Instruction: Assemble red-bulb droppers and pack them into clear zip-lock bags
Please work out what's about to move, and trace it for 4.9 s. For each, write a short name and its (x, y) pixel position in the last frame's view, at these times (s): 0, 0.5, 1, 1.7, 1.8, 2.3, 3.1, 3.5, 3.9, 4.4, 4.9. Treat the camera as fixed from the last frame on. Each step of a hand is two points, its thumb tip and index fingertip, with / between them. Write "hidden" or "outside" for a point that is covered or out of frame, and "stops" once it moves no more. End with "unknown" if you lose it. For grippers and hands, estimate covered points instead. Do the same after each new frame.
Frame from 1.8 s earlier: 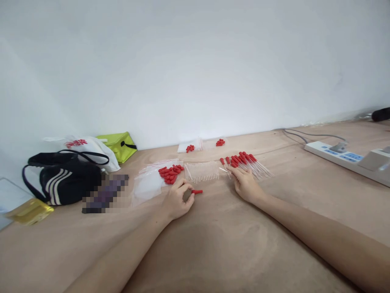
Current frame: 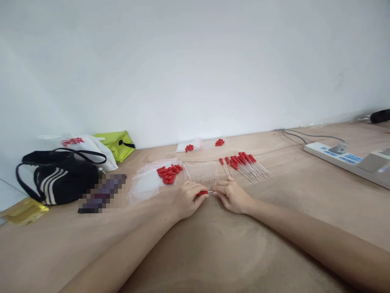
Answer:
red rubber bulb: (202, 193) (225, 154) (226, 159) hidden hidden hidden hidden hidden hidden hidden hidden
clear glass dropper tube: (213, 192) (231, 163) hidden hidden hidden hidden hidden hidden hidden hidden hidden
red rubber bulb: hidden hidden hidden (169, 176) (169, 177) (166, 178) (200, 185) (202, 186) (204, 191) (204, 194) (204, 191)
clear glass dropper tube: hidden hidden hidden hidden hidden (225, 170) (216, 182) (214, 185) (214, 189) stops
left hand: (207, 193)/(208, 195) (191, 183)/(190, 178) (184, 178)/(181, 177) (174, 176)/(172, 176) (173, 175)/(171, 175) (172, 172)/(171, 176) (201, 187)/(205, 186) (204, 188)/(208, 187) (205, 191)/(209, 193) (208, 196)/(211, 197) (207, 192)/(210, 191)
right hand: (215, 192)/(214, 198) (229, 164)/(228, 166) (226, 161)/(230, 162) (219, 169)/(220, 168) (219, 169)/(219, 169) (227, 171)/(228, 173) (223, 185)/(219, 186) (221, 187)/(217, 188) (222, 189)/(215, 191) (220, 193)/(217, 198) (216, 194)/(215, 198)

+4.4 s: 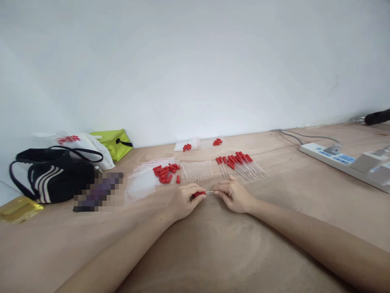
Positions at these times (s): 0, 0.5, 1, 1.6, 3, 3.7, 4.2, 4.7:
red rubber bulb: (200, 194) (200, 190) (230, 159) hidden hidden hidden hidden hidden
red rubber bulb: (178, 179) (178, 179) (178, 179) hidden (198, 188) (199, 188) (202, 193) (200, 194)
clear glass dropper tube: hidden hidden hidden hidden (217, 182) (212, 188) (211, 192) (211, 192)
left hand: (205, 195)/(207, 196) (203, 191)/(207, 190) (197, 191)/(197, 193) (191, 183)/(188, 186) (199, 190)/(202, 187) (203, 190)/(204, 191) (204, 193)/(206, 195) (206, 194)/(205, 196)
right hand: (216, 192)/(214, 197) (212, 193)/(212, 197) (228, 163)/(229, 162) (218, 166)/(219, 168) (225, 185)/(220, 187) (219, 190)/(216, 193) (218, 190)/(215, 195) (215, 191)/(213, 196)

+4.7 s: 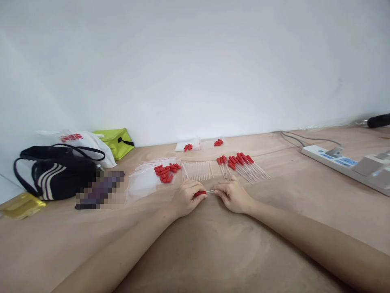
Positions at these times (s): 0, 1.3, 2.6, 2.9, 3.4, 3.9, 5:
red rubber bulb: (201, 194) (234, 159) hidden hidden hidden hidden hidden
red rubber bulb: hidden hidden hidden hidden hidden (193, 167) (205, 191)
clear glass dropper tube: hidden hidden hidden hidden (225, 175) (222, 176) (214, 190)
stack of clear zip-lock bags: (143, 181) (143, 181) (148, 181) (148, 182) (149, 184) (153, 186) (153, 186)
left hand: (207, 194)/(206, 196) (193, 185)/(193, 182) (180, 165)/(184, 170) (182, 165)/(181, 166) (181, 172)/(175, 173) (194, 170)/(194, 171) (209, 191)/(208, 193)
right hand: (216, 191)/(214, 197) (232, 163)/(234, 164) (216, 167)/(219, 169) (218, 168)/(221, 171) (230, 181)/(233, 182) (229, 180)/(227, 182) (225, 188)/(214, 189)

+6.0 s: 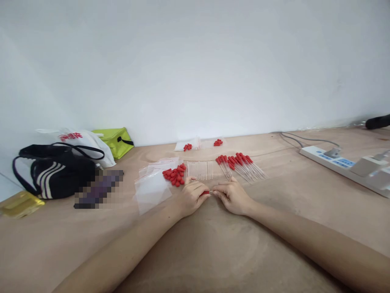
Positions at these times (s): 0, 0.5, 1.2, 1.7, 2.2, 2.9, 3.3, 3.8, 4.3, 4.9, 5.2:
red rubber bulb: (205, 193) (228, 155) hidden hidden hidden hidden hidden hidden hidden hidden hidden
clear glass dropper tube: (213, 192) (234, 163) hidden hidden hidden hidden hidden hidden hidden hidden hidden
red rubber bulb: hidden hidden hidden hidden (174, 177) (206, 188) (204, 188) (204, 189) (205, 193) (233, 151) (238, 157)
clear glass dropper tube: hidden hidden hidden hidden (224, 173) (216, 187) (215, 188) (215, 190) (214, 192) (241, 159) hidden
left hand: (210, 193)/(209, 195) (199, 193)/(202, 190) (203, 199)/(210, 192) (196, 188)/(198, 184) (179, 176)/(177, 178) (207, 190)/(209, 190) (207, 189)/(208, 190) (208, 191)/(209, 192) (210, 195)/(210, 195) (201, 192)/(203, 189) (201, 193)/(204, 192)
right hand: (214, 192)/(212, 198) (235, 163)/(233, 163) (215, 167)/(219, 170) (214, 167)/(217, 172) (229, 172)/(230, 175) (223, 190)/(218, 190) (223, 188)/(215, 189) (221, 190)/(217, 194) (215, 193)/(214, 198) (243, 161)/(240, 161) (240, 162)/(239, 163)

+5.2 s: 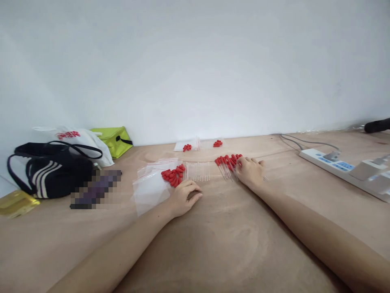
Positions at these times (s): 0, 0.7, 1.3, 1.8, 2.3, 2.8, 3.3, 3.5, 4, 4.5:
red rubber bulb: hidden (172, 171) (198, 188) (198, 183) (203, 183) (204, 187) (200, 185) (202, 191) (202, 193) (230, 153)
clear glass dropper tube: hidden hidden (207, 168) (215, 174) (214, 184) (213, 186) (209, 187) (212, 191) (212, 193) (237, 160)
left hand: (200, 194)/(202, 194) (178, 169)/(176, 168) (195, 192)/(198, 189) (200, 185)/(200, 185) (202, 186)/(206, 184) (205, 189)/(206, 192) (203, 186)/(203, 189) (205, 191)/(205, 195) (206, 194)/(206, 196) (201, 188)/(202, 180)
right hand: (239, 164)/(239, 165) (210, 170)/(213, 170) (208, 170)/(210, 169) (222, 178)/(217, 178) (221, 186)/(217, 188) (220, 186)/(214, 189) (215, 189)/(217, 200) (218, 191)/(217, 196) (213, 192)/(212, 197) (234, 161)/(233, 164)

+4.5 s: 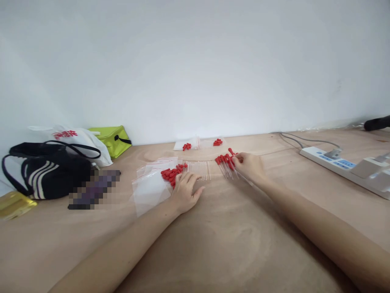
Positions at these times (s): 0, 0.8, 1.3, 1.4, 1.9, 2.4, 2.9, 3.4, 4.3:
red rubber bulb: hidden (178, 185) (192, 187) (193, 188) (204, 184) (202, 185) (204, 192) (203, 194) (232, 160)
clear glass dropper tube: hidden hidden (209, 166) (211, 168) (215, 183) (213, 184) (212, 191) (212, 193) hidden
red rubber bulb: hidden hidden hidden hidden (197, 188) (197, 189) (182, 185) stops
left hand: (202, 187)/(202, 179) (182, 182)/(183, 182) (191, 189)/(198, 184) (192, 189)/(199, 187) (203, 190)/(199, 189) (204, 191)/(207, 183) (206, 193)/(209, 197) (207, 196)/(208, 198) (188, 184)/(185, 181)
right hand: (235, 159)/(233, 162) (212, 170)/(214, 170) (215, 172)/(212, 168) (222, 176)/(215, 172) (222, 185)/(220, 188) (220, 187)/(217, 189) (219, 191)/(215, 194) (219, 193)/(219, 200) (231, 164)/(231, 162)

